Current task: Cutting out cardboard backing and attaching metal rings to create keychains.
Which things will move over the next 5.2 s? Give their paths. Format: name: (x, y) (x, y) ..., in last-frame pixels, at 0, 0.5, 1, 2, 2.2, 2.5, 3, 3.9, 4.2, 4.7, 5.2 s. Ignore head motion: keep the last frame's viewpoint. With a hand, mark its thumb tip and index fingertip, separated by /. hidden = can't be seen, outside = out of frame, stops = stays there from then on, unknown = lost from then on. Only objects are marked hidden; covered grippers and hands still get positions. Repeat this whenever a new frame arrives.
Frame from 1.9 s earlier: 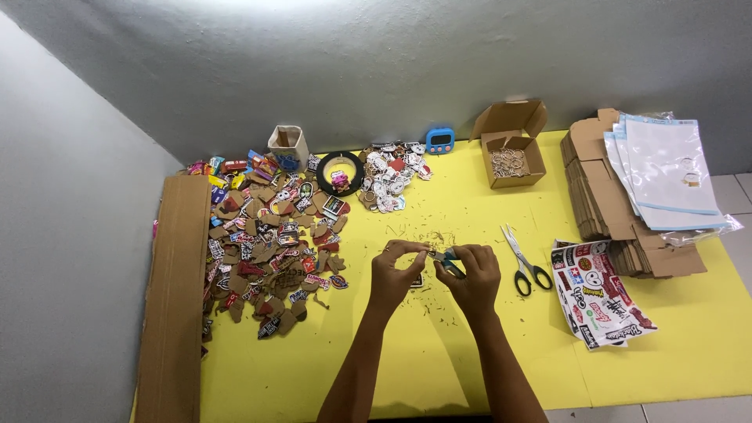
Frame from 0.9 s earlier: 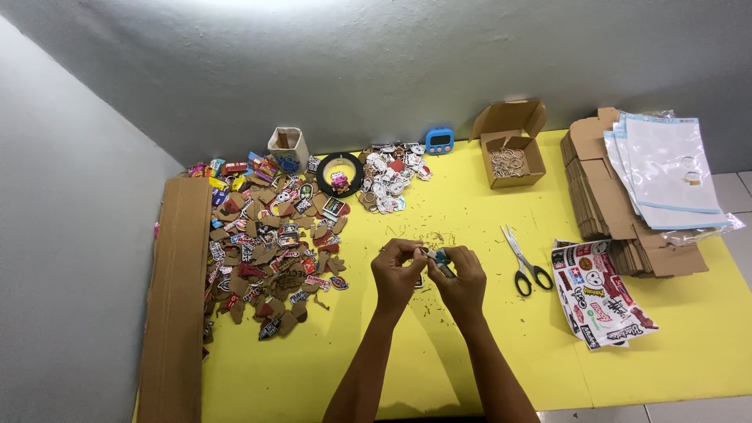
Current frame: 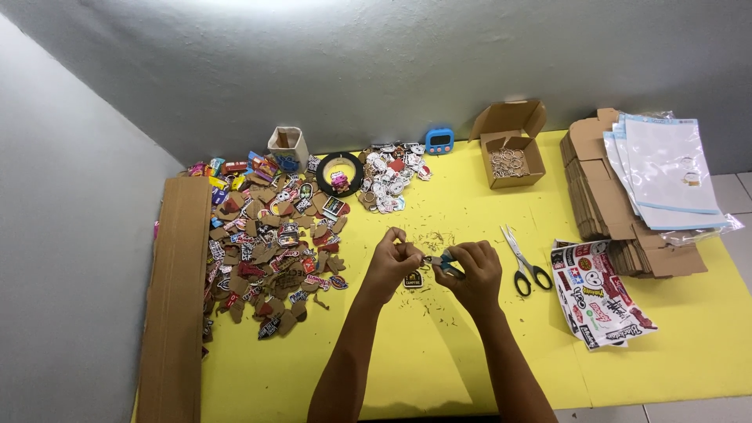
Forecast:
left hand: (420, 258)/(405, 242) (422, 260)/(409, 245) (427, 251)/(399, 249) (427, 249)/(429, 244) stops
right hand: (435, 259)/(448, 254) (436, 261)/(448, 255) (434, 258)/(452, 248) (435, 255)/(451, 256) (435, 255)/(451, 256) (431, 258)/(448, 258) (434, 256)/(449, 259) (429, 258)/(440, 264) (429, 260)/(439, 270) (430, 257)/(436, 274) (434, 256)/(442, 270)

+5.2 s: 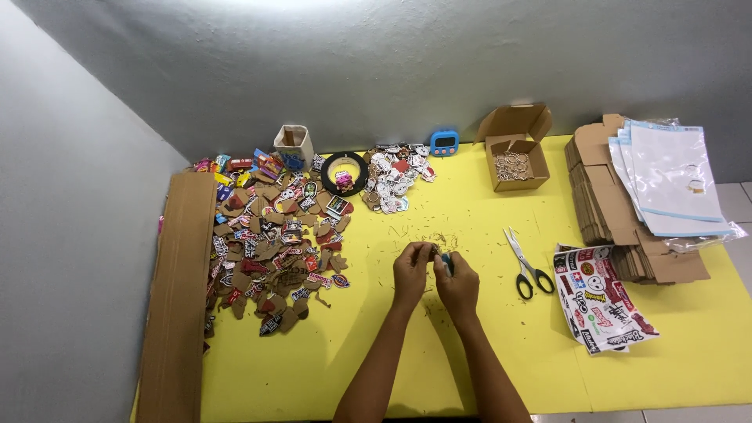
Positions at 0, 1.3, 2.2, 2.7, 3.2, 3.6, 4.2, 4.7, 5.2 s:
blue-handled cutting nippers: (444, 260) (451, 260) (462, 261) (462, 265) (453, 267) stops
black cardboard-backed sticker cutout with white border: (420, 282) (420, 282) (415, 273) (412, 252) (415, 254) stops
left hand: (426, 246)/(432, 248) (420, 266)/(415, 253) (417, 276)/(411, 266) (415, 250)/(417, 239) (421, 254)/(425, 242) stops
right hand: (436, 258)/(444, 271) (442, 260)/(454, 260) (453, 260)/(460, 262) (454, 267)/(462, 268) (445, 270)/(449, 272) (445, 270)/(447, 274) (447, 271)/(447, 276) stops

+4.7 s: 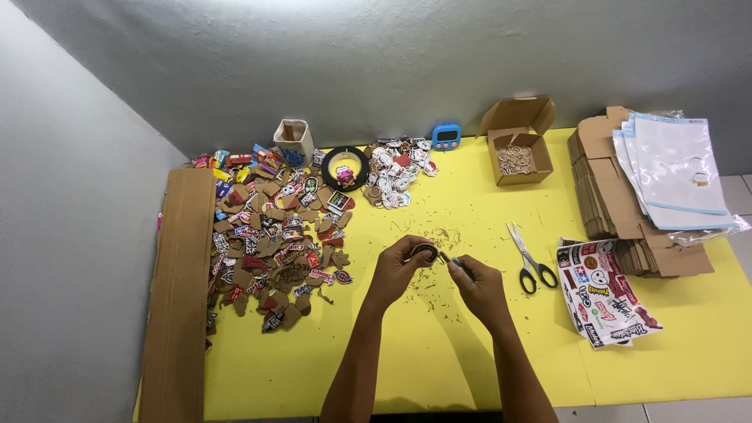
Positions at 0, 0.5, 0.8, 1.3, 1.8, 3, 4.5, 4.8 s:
blue-handled cutting nippers: (455, 263) (453, 261) (451, 260) (450, 258) (449, 259) (447, 258) (439, 262) (463, 258)
right hand: (450, 266)/(449, 273) (449, 262)/(446, 272) (451, 260)/(444, 273) (451, 260)/(444, 274) (449, 260)/(443, 275) (451, 259)/(443, 275) (435, 266)/(434, 274) (441, 257)/(450, 257)

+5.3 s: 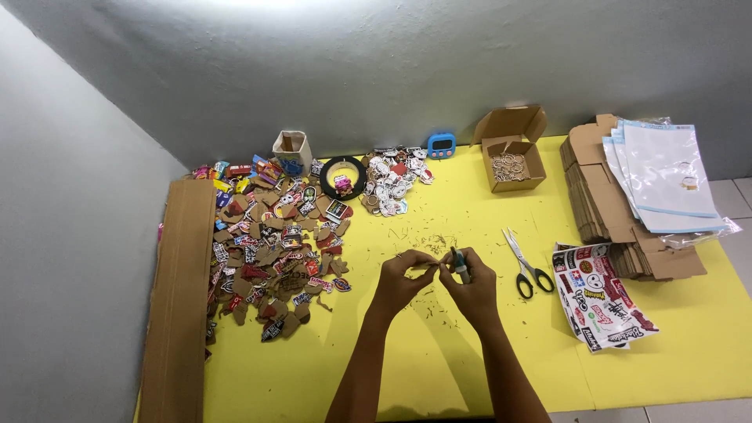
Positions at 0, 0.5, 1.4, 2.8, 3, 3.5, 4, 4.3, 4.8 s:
blue-handled cutting nippers: (459, 263) (460, 267) (443, 271) (443, 270) (455, 270) (464, 268) (465, 271) (454, 270) (451, 272)
right hand: (441, 268)/(449, 267) (438, 261)/(448, 266) (429, 277)/(442, 268) (428, 274)/(443, 281) (438, 269)/(447, 268) (440, 264)/(454, 272) (442, 264)/(452, 269) (437, 273)/(446, 263) (438, 279)/(452, 246)

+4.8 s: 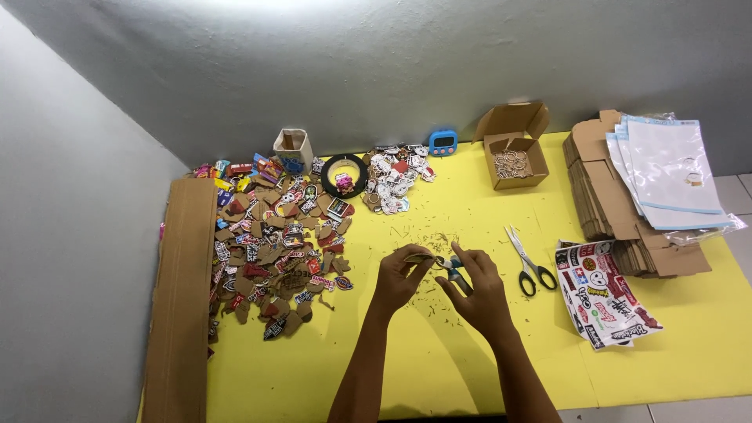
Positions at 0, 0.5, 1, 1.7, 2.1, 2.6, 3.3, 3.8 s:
blue-handled cutting nippers: (452, 270) (451, 270) (449, 273) (446, 272) (445, 269) (440, 268) (468, 266) (465, 266)
right hand: (439, 278)/(454, 244) (438, 279)/(454, 244) (437, 283)/(452, 247) (433, 281)/(447, 251) (430, 278)/(444, 268) (433, 273)/(435, 276) (439, 264)/(451, 263) (446, 257)/(455, 259)

